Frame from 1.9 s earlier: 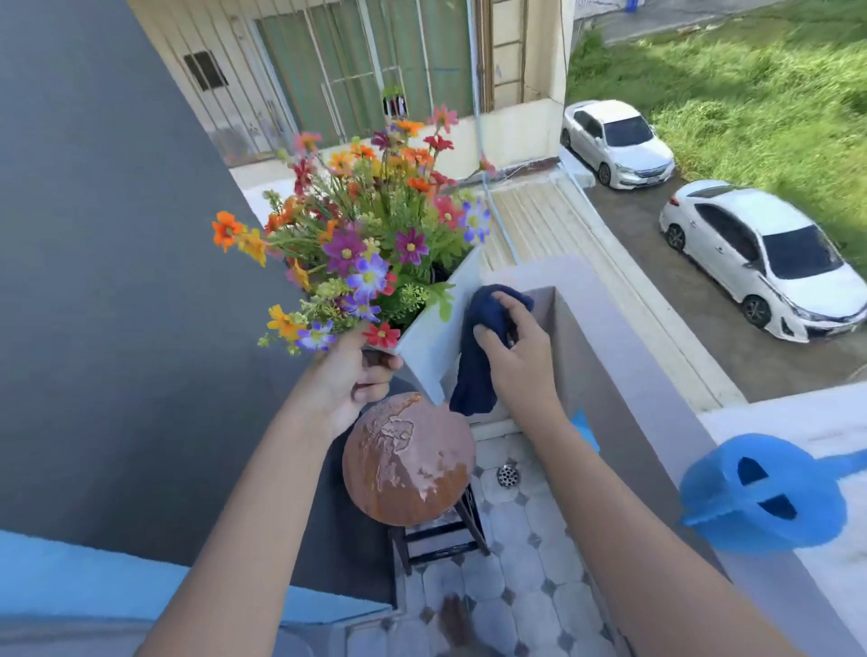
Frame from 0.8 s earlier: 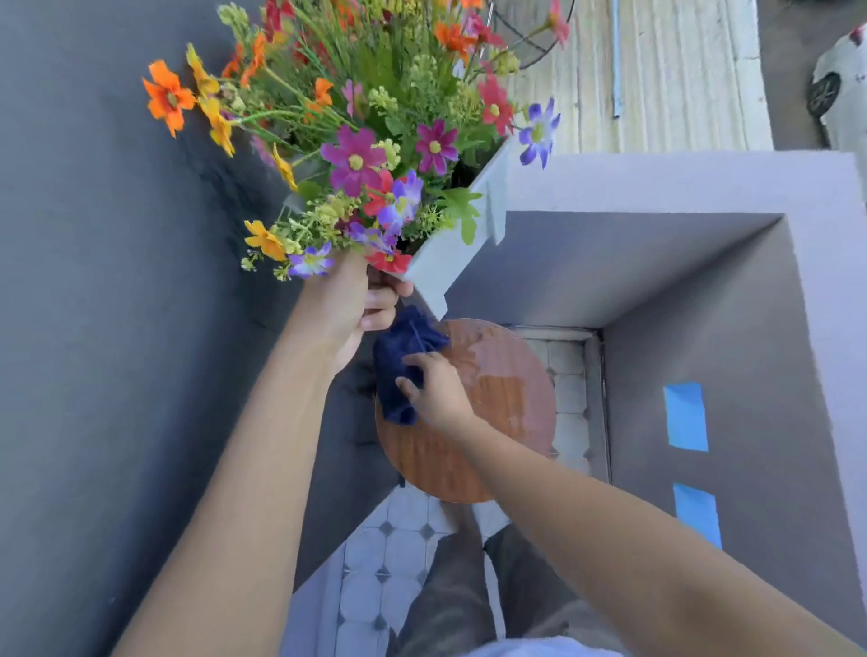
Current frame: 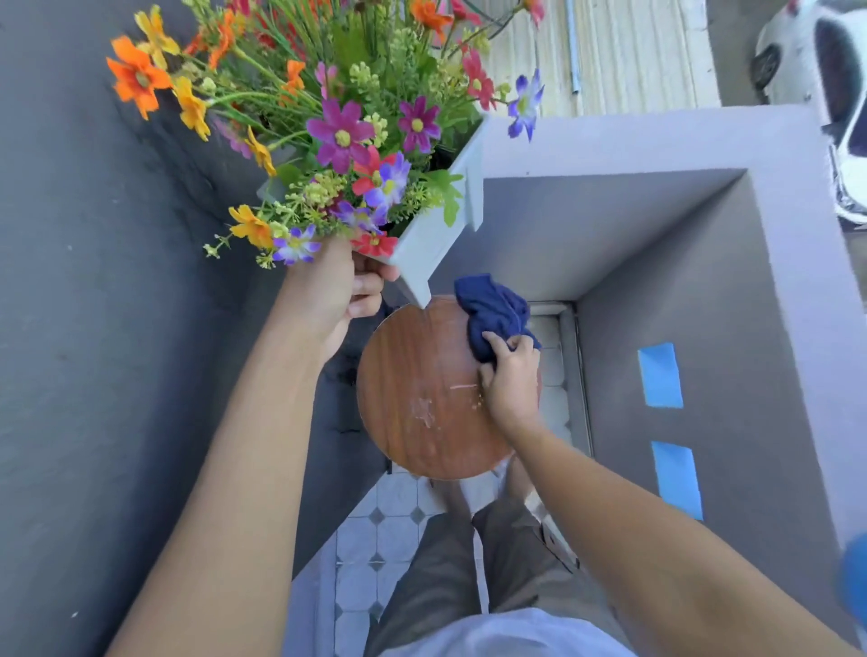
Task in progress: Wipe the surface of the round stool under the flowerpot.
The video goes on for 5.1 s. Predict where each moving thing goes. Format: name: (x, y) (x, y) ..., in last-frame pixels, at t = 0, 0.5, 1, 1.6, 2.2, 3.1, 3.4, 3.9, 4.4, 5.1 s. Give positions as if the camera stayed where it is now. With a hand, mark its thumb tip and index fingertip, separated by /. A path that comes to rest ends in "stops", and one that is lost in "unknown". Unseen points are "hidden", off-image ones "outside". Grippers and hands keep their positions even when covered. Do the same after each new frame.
white flowerpot with colorful flowers: (355, 142) (364, 141) (371, 154) (389, 165) (400, 164) (394, 169) (393, 167) (393, 169) (373, 170) (362, 165)
dark blue cloth: (493, 314) (512, 320) (407, 360) (429, 373) (525, 372) (497, 419) (557, 412) (446, 383) (508, 322) (388, 401)
left hand: (362, 256)/(380, 255) (377, 257)/(394, 252) (380, 253)/(397, 260) (392, 262)/(412, 272) (408, 268)/(420, 277) (400, 263)/(415, 272) (400, 264)/(418, 272) (401, 264)/(414, 275) (393, 265)/(401, 276) (382, 260)/(399, 270)
right hand: (494, 370)/(489, 338) (505, 354)/(509, 327) (381, 411)/(379, 371) (423, 421)/(422, 389) (523, 391)/(526, 366) (496, 465)/(497, 433) (556, 411)/(561, 388) (427, 427)/(434, 391) (514, 358)/(511, 330) (386, 442)/(365, 423)

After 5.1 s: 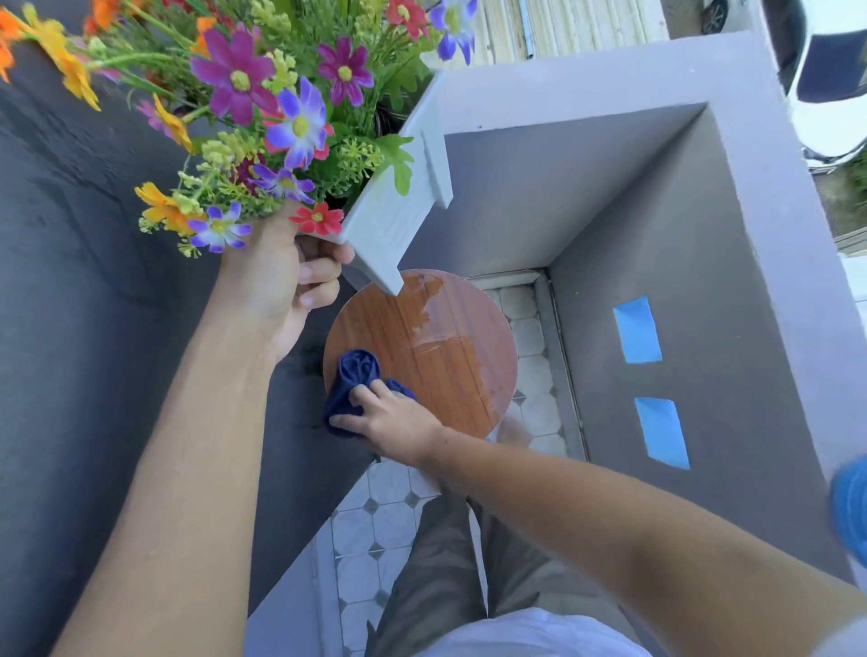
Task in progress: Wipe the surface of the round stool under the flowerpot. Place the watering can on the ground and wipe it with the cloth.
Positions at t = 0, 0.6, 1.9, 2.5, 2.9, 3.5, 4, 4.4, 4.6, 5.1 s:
white flowerpot with colorful flowers: (287, 125) (288, 126) (382, 338) (409, 380) stops
dark blue cloth: (359, 389) (460, 291) (598, 475) (755, 569) outside outside outside outside (802, 450) (591, 377)
blue plastic watering can: (852, 508) (852, 508) (852, 508) (852, 508) (852, 508) outside (832, 462) (596, 398) (562, 377) (530, 348)
left hand: (317, 228)/(331, 234) (316, 228)/(333, 232) (446, 427)/(470, 433) (490, 449)/(503, 460) outside outside outside (685, 396)/(705, 421) (628, 376)/(640, 392) (546, 340)/(554, 355)
right hand: (361, 432)/(337, 415) (443, 303)/(445, 277) (610, 449)/(608, 429) (793, 547)/(787, 503) outside outside unknown

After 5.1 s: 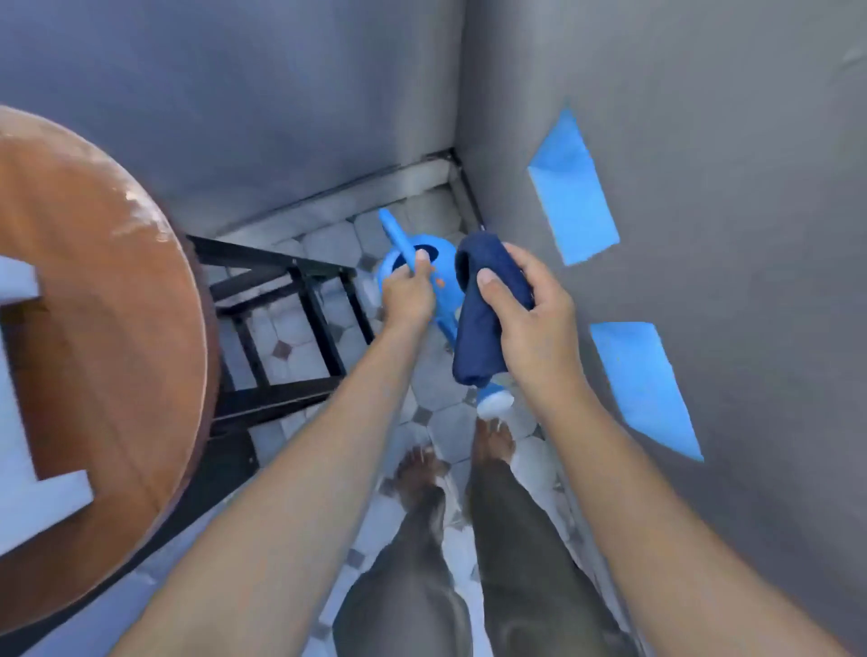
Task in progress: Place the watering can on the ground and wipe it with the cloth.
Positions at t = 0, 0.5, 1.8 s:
dark blue cloth: (485, 306) (477, 293) (383, 231)
blue plastic watering can: (423, 275) (407, 256) (400, 265)
left hand: (422, 253)/(440, 277) (408, 233)/(416, 244) (353, 223)/(356, 228)
right hand: (488, 274)/(497, 248) (482, 269)/(489, 258) (409, 219)/(419, 195)

